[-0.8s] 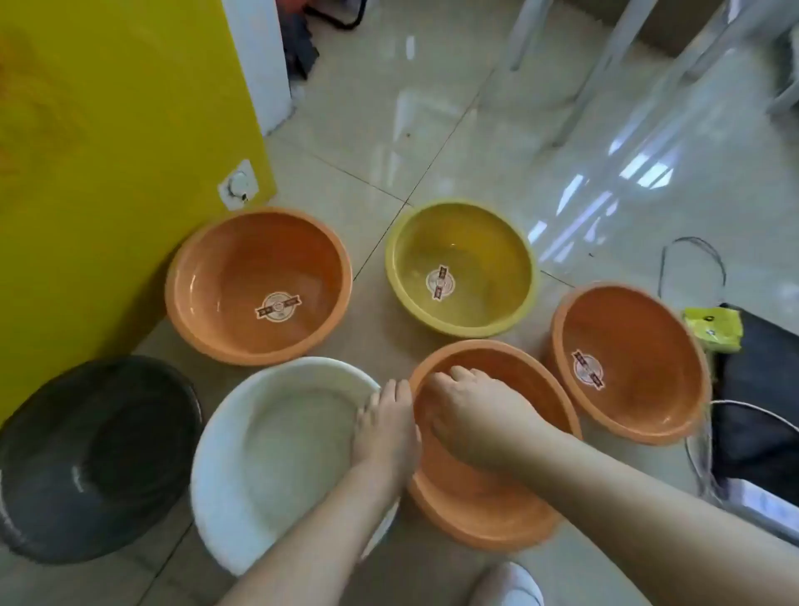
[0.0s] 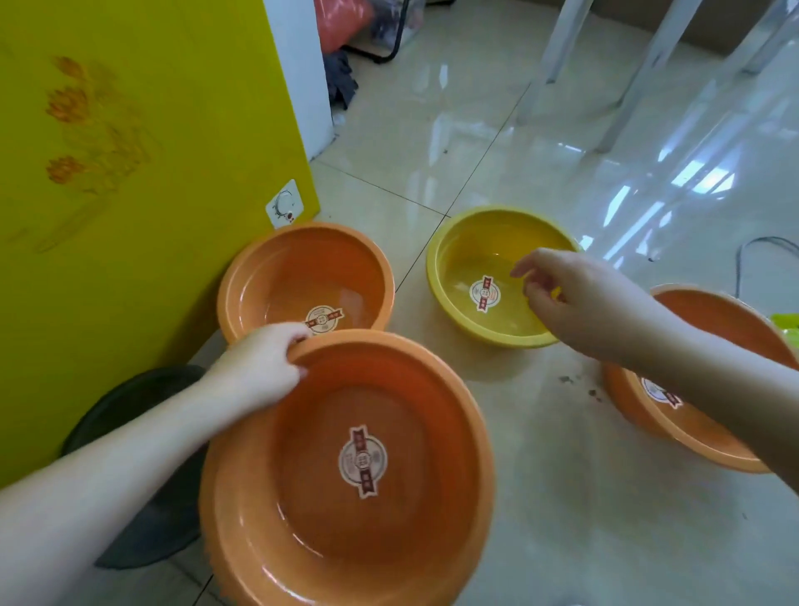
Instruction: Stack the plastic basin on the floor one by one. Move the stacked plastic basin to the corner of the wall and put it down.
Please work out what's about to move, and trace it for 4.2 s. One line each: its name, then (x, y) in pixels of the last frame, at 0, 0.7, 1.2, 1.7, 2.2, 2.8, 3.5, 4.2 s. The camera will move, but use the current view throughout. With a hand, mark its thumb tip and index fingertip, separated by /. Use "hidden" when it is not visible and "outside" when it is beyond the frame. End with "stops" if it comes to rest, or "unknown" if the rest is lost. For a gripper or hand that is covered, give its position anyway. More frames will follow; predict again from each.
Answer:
orange plastic basin: (348, 475) (388, 495) (409, 486) hidden hidden hidden hidden hidden
yellow plastic basin: (504, 277) (510, 272) (462, 385) (452, 404) (452, 404) hidden hidden hidden
orange plastic basin: (307, 287) (307, 287) (307, 287) (292, 297) (462, 358) (449, 420) hidden hidden
orange plastic basin: (699, 377) (699, 377) (699, 377) (699, 377) (708, 372) (543, 281) (459, 407) (463, 409)
dark gray plastic basin: (140, 465) (140, 465) (140, 465) (140, 465) (140, 465) (140, 465) (212, 484) (457, 404)
left hand: (306, 369)/(316, 361) (314, 414)/(309, 429) (303, 374)/(307, 341) (299, 356)/(304, 343) (432, 437)/(439, 461) (417, 491)/(422, 458) (236, 362)/(266, 373) (403, 388)/(383, 357)
right hand: (528, 288)/(510, 276) (514, 336)/(516, 330) (453, 500)/(456, 494) (534, 375)/(539, 359) (651, 400)/(654, 403) (521, 378)/(533, 376) (488, 412)/(500, 416) (558, 355)/(553, 370)

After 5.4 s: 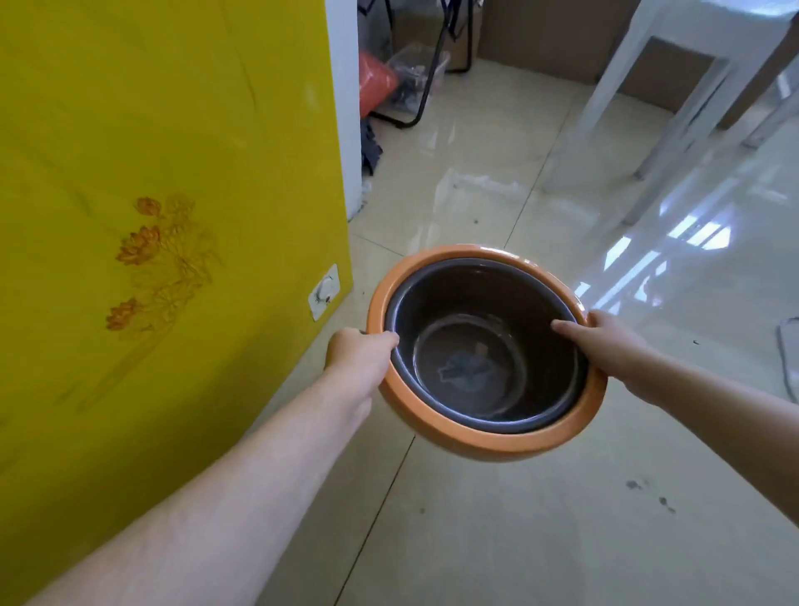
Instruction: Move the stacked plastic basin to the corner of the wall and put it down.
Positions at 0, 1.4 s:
orange plastic basin: (487, 352) (415, 206)
dark gray plastic basin: (484, 345) (418, 191)
left hand: (390, 335)/(394, 343) (370, 229)/(369, 242)
right hand: (551, 321)/(557, 330) (450, 191)/(445, 181)

